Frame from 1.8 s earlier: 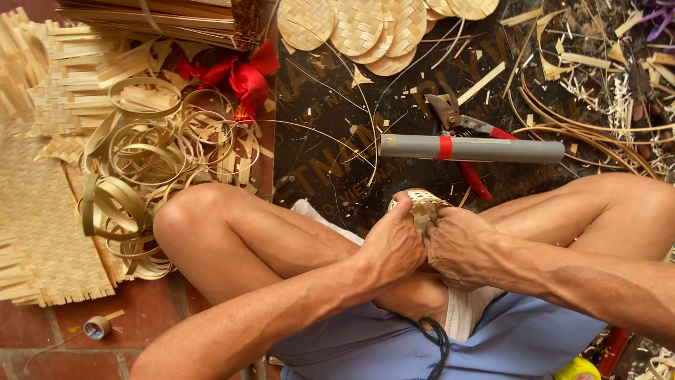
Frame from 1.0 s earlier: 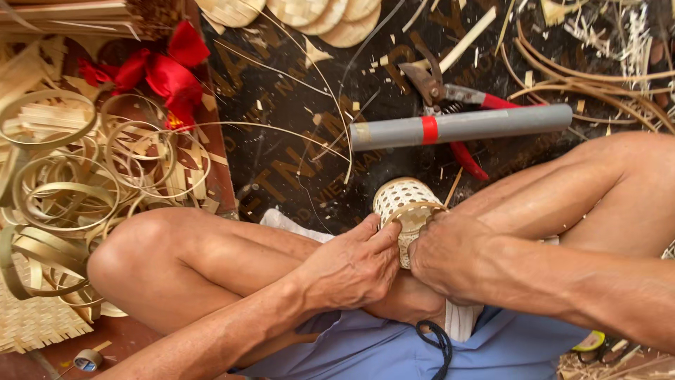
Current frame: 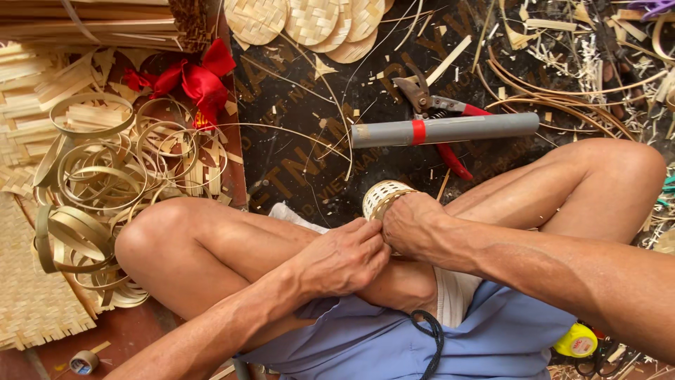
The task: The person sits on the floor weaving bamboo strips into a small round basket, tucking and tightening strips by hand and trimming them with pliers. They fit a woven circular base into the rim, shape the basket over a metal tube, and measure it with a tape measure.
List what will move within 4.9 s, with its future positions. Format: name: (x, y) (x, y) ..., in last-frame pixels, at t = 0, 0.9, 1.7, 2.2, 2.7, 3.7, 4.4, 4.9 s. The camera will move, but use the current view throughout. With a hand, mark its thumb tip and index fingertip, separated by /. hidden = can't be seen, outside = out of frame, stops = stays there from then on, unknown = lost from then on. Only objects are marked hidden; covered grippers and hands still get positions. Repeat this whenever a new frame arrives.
small woven bamboo basket: (388, 205) (392, 215) (406, 231) (400, 227) (398, 208) (386, 189) (389, 186) (393, 186)
grey tube with red tape band: (445, 130) (445, 130) (445, 130) (445, 130) (442, 126) (516, 242) (441, 238) (438, 247)
left hand: (376, 272)/(382, 248) (362, 274)/(371, 246) (374, 296)/(377, 270) (372, 288)/(375, 266) (389, 266)/(393, 239) (393, 215)/(385, 217) (395, 218)/(385, 226) (398, 221)/(388, 222)
right hand: (400, 241)/(403, 239) (431, 265)/(402, 239) (455, 300)/(434, 256) (436, 268)/(424, 235) (504, 147)/(507, 103) (612, 278)/(609, 221) (457, 245)/(442, 198) (457, 233)/(426, 216)

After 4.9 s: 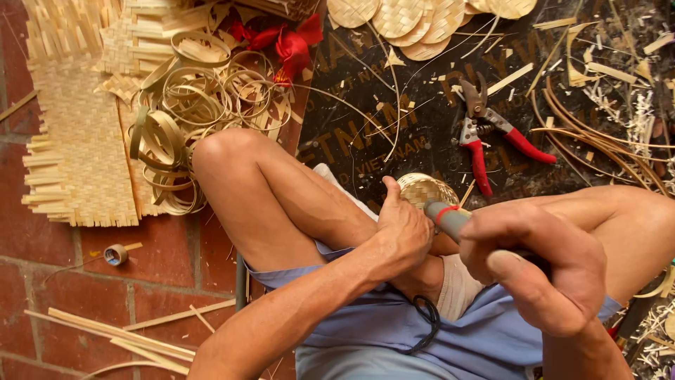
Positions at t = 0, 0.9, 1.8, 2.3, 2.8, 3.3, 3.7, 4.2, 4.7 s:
small woven bamboo basket: (426, 198) (429, 202) (430, 187) (421, 207) (421, 211) (423, 209) (427, 213) (429, 215) (420, 213)
grey tube with red tape band: (466, 229) (470, 222) (425, 201) (517, 264) (444, 207) (438, 250) (485, 256) (446, 239) (576, 113)
left hand: (422, 232)/(411, 230) (424, 239)/(414, 233) (435, 233)/(430, 221) (398, 236)/(415, 188) (388, 240)/(407, 194) (394, 227)/(410, 195) (427, 192)/(445, 182) (418, 198)/(429, 191) (404, 201)/(405, 194)
right hand: (484, 232)/(460, 211) (501, 252)/(477, 225) (456, 229)/(440, 220) (608, 346)/(577, 350) (481, 274)/(453, 267) (465, 293)/(449, 281) (549, 343)/(569, 351) (508, 299)/(474, 275) (496, 175)/(505, 172)

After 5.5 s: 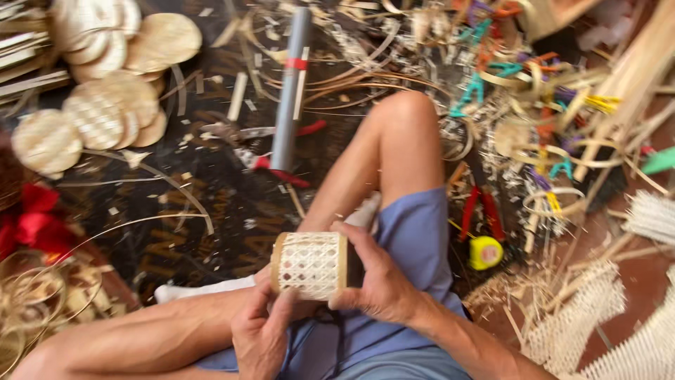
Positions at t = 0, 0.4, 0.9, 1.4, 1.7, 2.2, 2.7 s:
small woven bamboo basket: (310, 266) (304, 264) (314, 256) (330, 235) (331, 243) (340, 248) (337, 250)
yellow tape measure: (485, 252) (486, 256) (473, 255) (426, 229) (368, 268) (427, 270) (415, 270)
left hand: (283, 291)/(279, 265) (273, 282)/(282, 266) (287, 276)/(294, 259) (311, 253)/(305, 233) (342, 272)/(328, 246) (306, 261)/(299, 243) (302, 267)/(295, 249)
right hand: (346, 298)/(353, 224) (486, 275)/(499, 240) (468, 266)/(472, 229) (415, 240)/(419, 202) (385, 261)/(381, 246) (411, 272)/(405, 252) (404, 279)/(406, 260)

